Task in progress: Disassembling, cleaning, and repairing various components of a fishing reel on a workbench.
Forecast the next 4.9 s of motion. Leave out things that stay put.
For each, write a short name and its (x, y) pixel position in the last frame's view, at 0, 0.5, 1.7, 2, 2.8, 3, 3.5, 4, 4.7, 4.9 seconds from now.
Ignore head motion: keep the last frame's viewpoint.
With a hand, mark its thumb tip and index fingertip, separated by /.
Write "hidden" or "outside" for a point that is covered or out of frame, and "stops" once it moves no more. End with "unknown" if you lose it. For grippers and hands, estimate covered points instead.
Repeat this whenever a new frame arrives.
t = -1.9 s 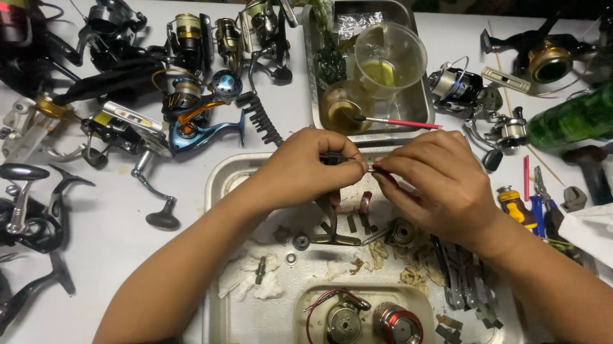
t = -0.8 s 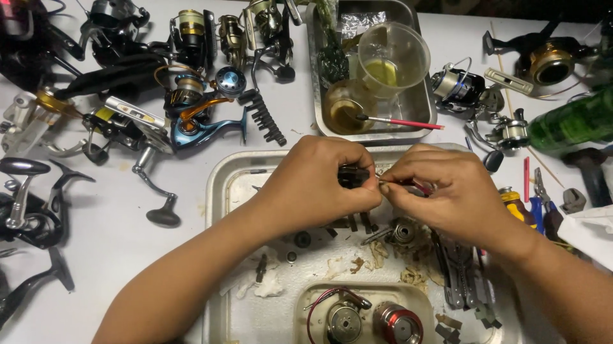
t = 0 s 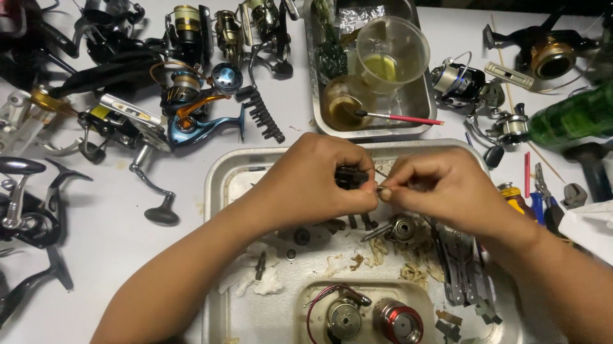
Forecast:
dark fishing reel body with metal shaft: (349, 180) (351, 182) (349, 182) (350, 176) (352, 189) (352, 188) (356, 202) (356, 201) (343, 177) (352, 195)
small piece of sandpaper: (380, 190) (382, 191) (380, 195) (388, 182) (379, 192) (379, 194) (387, 208) (384, 204) (378, 184) (379, 204)
left hand: (369, 196)/(370, 197) (371, 193)/(370, 196) (370, 202)/(370, 201) (369, 188)/(370, 192) (368, 198)/(368, 194) (369, 198)/(371, 193) (371, 207)/(384, 202) (377, 210)/(375, 201) (363, 188)/(362, 194) (366, 205)/(373, 199)
right hand: (383, 200)/(382, 200) (385, 199)/(389, 198) (384, 203)/(391, 202) (384, 195)/(402, 187) (381, 201)/(387, 200) (384, 203)/(387, 200) (389, 219)/(397, 221) (384, 212)/(389, 217) (378, 182)/(390, 185) (381, 210)/(386, 211)

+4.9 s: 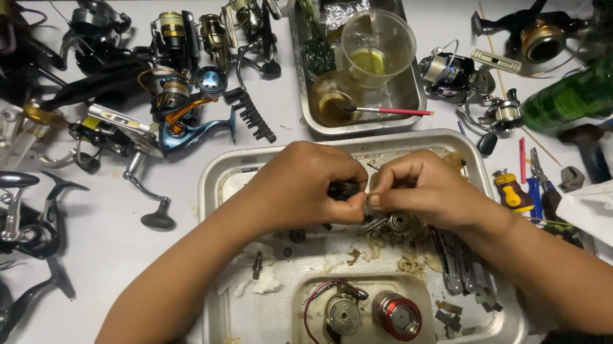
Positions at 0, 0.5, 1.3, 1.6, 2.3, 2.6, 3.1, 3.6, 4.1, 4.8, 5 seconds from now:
dark fishing reel body with metal shaft: (341, 191) (344, 193) (344, 195) (335, 177) (342, 186) (339, 187) (335, 179) (331, 174) (331, 174) (322, 168) (327, 169)
small piece of sandpaper: (370, 199) (370, 196) (373, 199) (364, 180) (370, 189) (371, 193) (371, 188) (368, 181) (366, 178) (362, 167) (363, 171)
left hand: (356, 200)/(362, 194) (367, 202)/(353, 201) (363, 209)/(369, 202) (353, 185)/(356, 184) (369, 194)/(362, 185) (372, 198)/(364, 188) (365, 185)/(358, 186) (358, 176)/(355, 180) (358, 174)/(353, 176) (352, 166)/(350, 169) (355, 168)/(350, 172)
right hand: (372, 205)/(377, 205) (367, 206)/(373, 207) (376, 210)/(378, 211) (367, 188)/(367, 183) (364, 197)/(378, 198) (371, 201)/(374, 208) (378, 190)/(376, 198) (369, 188)/(368, 194) (373, 184)/(368, 191) (367, 165)/(367, 170) (368, 171)/(362, 176)

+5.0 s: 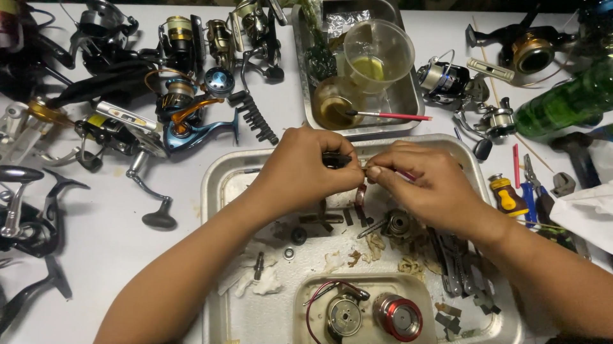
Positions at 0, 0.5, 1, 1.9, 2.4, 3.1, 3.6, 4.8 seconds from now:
small piece of sandpaper: (369, 169) (367, 169) (364, 166) (362, 159) (364, 160) (368, 167) (363, 161) (378, 151)
left hand: (362, 165)/(356, 170) (360, 165)/(357, 168) (357, 162)/(354, 166) (354, 166)/(351, 172) (356, 166)/(354, 168) (358, 172)/(353, 174) (355, 165)/(349, 174) (364, 152)/(357, 174)
right hand: (374, 169)/(368, 174) (370, 169)/(368, 173) (370, 169)/(369, 168) (361, 154)/(381, 165) (359, 157)/(375, 164) (365, 168)/(375, 169) (368, 174)/(359, 160) (390, 153)/(381, 153)

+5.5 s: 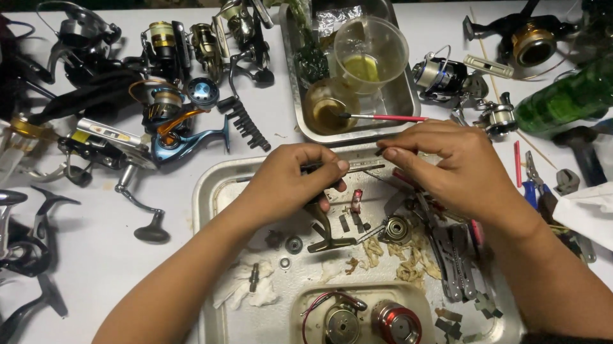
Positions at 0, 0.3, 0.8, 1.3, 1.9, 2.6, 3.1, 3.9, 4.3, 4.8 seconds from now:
dark fishing reel body with metal shaft: (315, 186) (312, 176) (315, 175) (327, 188) (326, 190) (325, 193) (321, 183) (324, 186) (326, 190) (327, 192)
small piece of sandpaper: (380, 151) (367, 163) (360, 166) (360, 179) (359, 179) (361, 180) (355, 175) stops
left hand: (348, 163)/(344, 175) (346, 163)/(341, 174) (343, 169)/(340, 169) (345, 183)/(343, 182) (341, 181)/(340, 180) (343, 187)/(342, 183) (343, 179)/(342, 177) (344, 180)/(340, 175) (345, 182)/(340, 180) (345, 186)/(342, 183)
right hand: (386, 155)/(380, 147) (373, 168)/(362, 158) (369, 171)/(358, 162) (364, 182)/(359, 177) (360, 185)/(360, 176) (363, 182)/(363, 176) (362, 172)/(358, 169) (356, 176)/(354, 171) (355, 179)/(355, 173) (355, 179)/(358, 177)

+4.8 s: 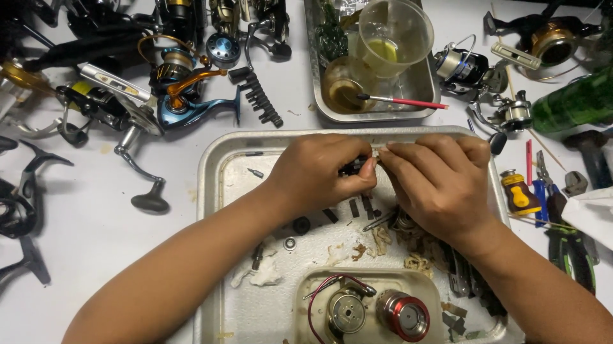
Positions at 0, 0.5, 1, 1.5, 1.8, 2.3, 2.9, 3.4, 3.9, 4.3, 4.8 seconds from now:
dark fishing reel body with metal shaft: (349, 168) (352, 171) (348, 167) (351, 171) (349, 168) (349, 167) (351, 169) (349, 167) (344, 160) (340, 158) (338, 158)
small piece of sandpaper: (379, 156) (383, 156) (379, 151) (391, 161) (390, 160) (392, 159) (395, 159) (390, 161) (390, 153) (394, 157) (389, 162)
left hand: (368, 163)/(366, 159) (373, 165)/(370, 162) (369, 161)/(365, 160) (372, 165)/(371, 168) (372, 165)/(370, 164) (371, 162)/(372, 162) (372, 166)/(372, 167) (371, 163)/(370, 164) (368, 158)/(372, 161) (367, 153)/(368, 157) (365, 150)/(367, 159)
right hand: (381, 155)/(384, 153) (388, 155)/(398, 167) (393, 156)/(380, 150) (396, 155)/(407, 170) (395, 154)/(405, 165) (395, 154)/(399, 157) (398, 155)/(416, 171) (395, 161)/(394, 155) (399, 162)/(392, 151) (391, 171)/(397, 155) (396, 167)/(390, 156)

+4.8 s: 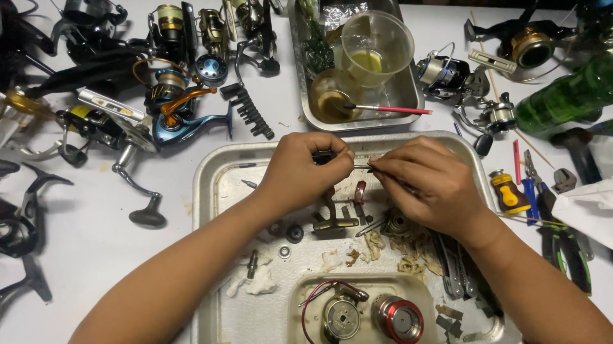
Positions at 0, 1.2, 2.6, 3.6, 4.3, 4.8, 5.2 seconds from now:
left hand: (349, 158)/(352, 166) (353, 157)/(354, 169) (352, 177)/(348, 179) (352, 177)/(350, 180) (354, 179)/(355, 183) (357, 179)/(354, 185) (356, 186)/(357, 190)
right hand: (378, 172)/(372, 163) (371, 171)/(375, 165) (370, 171)/(373, 166) (370, 170)/(369, 166) (369, 172)/(369, 169) (376, 175)/(372, 169) (380, 176)/(381, 173)

